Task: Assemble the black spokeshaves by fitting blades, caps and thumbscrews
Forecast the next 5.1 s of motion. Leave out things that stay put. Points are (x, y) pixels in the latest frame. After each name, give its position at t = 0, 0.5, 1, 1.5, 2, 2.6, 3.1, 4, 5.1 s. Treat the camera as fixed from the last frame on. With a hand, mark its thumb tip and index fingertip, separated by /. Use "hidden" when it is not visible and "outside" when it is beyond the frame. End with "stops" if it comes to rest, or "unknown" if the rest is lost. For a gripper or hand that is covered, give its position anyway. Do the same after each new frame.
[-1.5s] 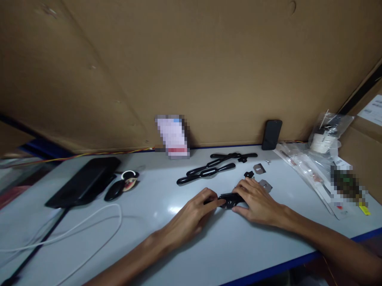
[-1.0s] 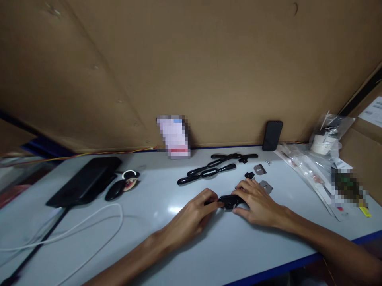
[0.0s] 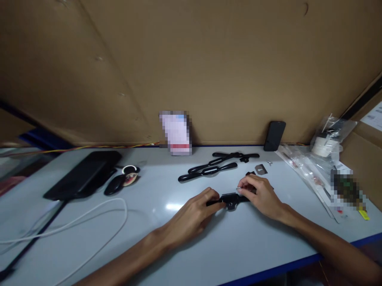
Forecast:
silver thumbscrew: (239, 188) (239, 191) (240, 193) (235, 195) hidden hidden (232, 196) (231, 197) (233, 202)
left hand: (209, 207)/(228, 207) (209, 207)/(228, 207) (209, 208)/(228, 207) (209, 208)/(228, 208) (211, 207)/(228, 208) (208, 208)/(231, 206) (215, 195)/(230, 200) (212, 200)/(230, 201) (212, 202)/(235, 201)
right hand: (239, 189)/(239, 191) (234, 196)/(233, 204) (242, 188)/(239, 192) (239, 188)/(238, 194) (231, 201)/(231, 209) (232, 203)/(228, 208) (247, 176)/(241, 177) (265, 206)/(264, 210) (265, 166)/(257, 162)

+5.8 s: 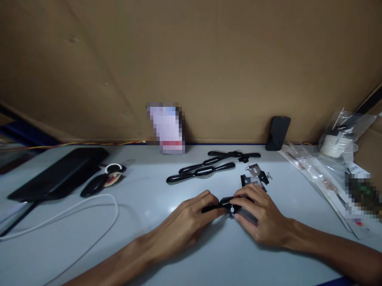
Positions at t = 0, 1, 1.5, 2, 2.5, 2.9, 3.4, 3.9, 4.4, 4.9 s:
right hand: (236, 212)/(228, 206) (240, 208)/(232, 209) (238, 213)/(230, 211) (239, 210)/(228, 209) (241, 208)/(233, 211) (239, 208)/(232, 206) (240, 210)/(233, 213) (239, 213)/(228, 195) (238, 216)/(231, 217) (239, 209)/(237, 212)

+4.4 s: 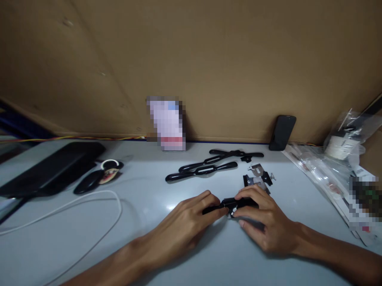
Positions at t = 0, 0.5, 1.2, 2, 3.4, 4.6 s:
black spokeshave body: (230, 206) (232, 205) (230, 207) (230, 206) (233, 220) (156, 200)
black spokeshave body: (204, 170) (204, 170) (204, 170) (204, 170) (204, 170) (233, 195)
black spokeshave cap: (232, 209) (233, 209) (232, 209) (232, 209) hidden (151, 202)
silver thumbscrew: (234, 211) (235, 210) (233, 210) (232, 210) hidden (149, 202)
left hand: (206, 213)/(230, 212) (206, 213)/(229, 213) (203, 215)/(230, 213) (204, 213)/(230, 213) (222, 242)/(245, 227) (223, 236)/(239, 212)
right hand: (241, 218)/(233, 219) (242, 211)/(239, 214) (236, 215)/(234, 202) (236, 214)/(229, 207) (261, 172)/(256, 177) (259, 188)/(257, 188)

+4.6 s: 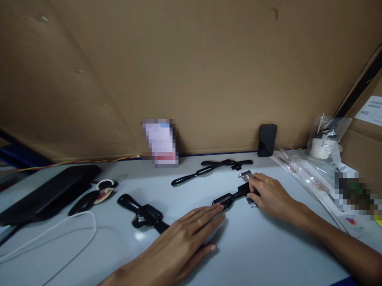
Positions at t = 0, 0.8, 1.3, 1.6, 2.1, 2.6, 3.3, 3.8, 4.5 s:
black spokeshave body: (223, 202) (207, 212) (221, 229) (219, 226) (222, 226) (204, 238) (223, 228) (225, 230) (226, 227)
slotted steel blade: hidden hidden hidden hidden hidden hidden (259, 175) (228, 211) (229, 229)
black spokeshave cap: hidden (248, 186) (232, 204) (246, 187) (248, 180) stops
left hand: (215, 244)/(229, 218) (195, 211)/(199, 216) (208, 233)/(211, 247) (205, 230)/(210, 241) (207, 232)/(225, 222) (180, 253)/(181, 255) (205, 230)/(219, 223) (205, 233)/(215, 232) (201, 236)/(220, 238)
right hand: (251, 193)/(249, 194) (254, 187)/(255, 189) (240, 201)/(240, 208) (251, 176)/(245, 176) (268, 198)/(255, 194) (271, 196)/(261, 193) (260, 181)/(251, 180) (229, 213)/(225, 206) (231, 214)/(225, 220)

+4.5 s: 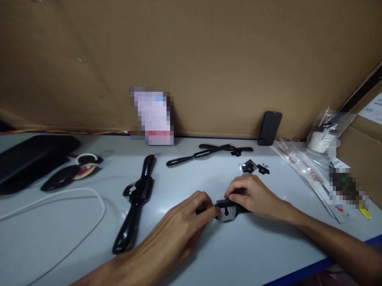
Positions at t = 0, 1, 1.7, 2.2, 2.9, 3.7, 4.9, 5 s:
slotted steel blade: (227, 211) (226, 213) (224, 214) (228, 217) (227, 203) hidden hidden hidden
black spokeshave cap: (249, 166) (249, 166) (232, 205) (227, 210) (228, 212) (224, 213) stops
silver thumbscrew: (254, 191) (254, 191) (254, 191) (254, 191) (248, 182) hidden (228, 213) (228, 213)
left hand: (199, 216)/(219, 219) (196, 219)/(222, 217) (204, 214)/(219, 217) (198, 219)/(224, 217) (188, 226)/(227, 218) (194, 224)/(223, 220) (201, 215)/(223, 207) (200, 215)/(224, 206)
right hand: (229, 198)/(224, 203) (260, 166)/(253, 159) (236, 199)/(233, 204) (263, 191)/(268, 192) (251, 184)/(250, 188) (225, 214)/(224, 221) (226, 217)/(224, 214) (223, 217)/(228, 216)

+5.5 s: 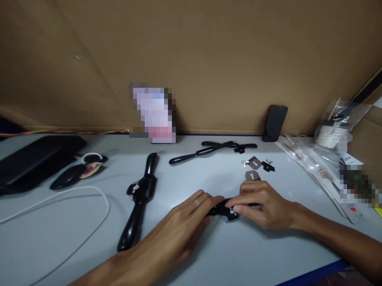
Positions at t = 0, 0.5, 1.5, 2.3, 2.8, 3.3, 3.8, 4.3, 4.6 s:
left hand: (207, 213)/(230, 202) (205, 212)/(230, 202) (205, 213)/(228, 203) (206, 212)/(229, 203) (205, 212)/(229, 203) (204, 213)/(229, 202) (205, 213)/(230, 202) (201, 215)/(231, 207) (198, 218)/(231, 213)
right hand: (233, 205)/(226, 211) (231, 208)/(227, 216) (230, 210)/(231, 222) (232, 201)/(246, 220) (238, 197)/(232, 207) (237, 201)/(222, 206) (236, 197)/(231, 200) (236, 212)/(227, 204) (237, 209)/(229, 205)

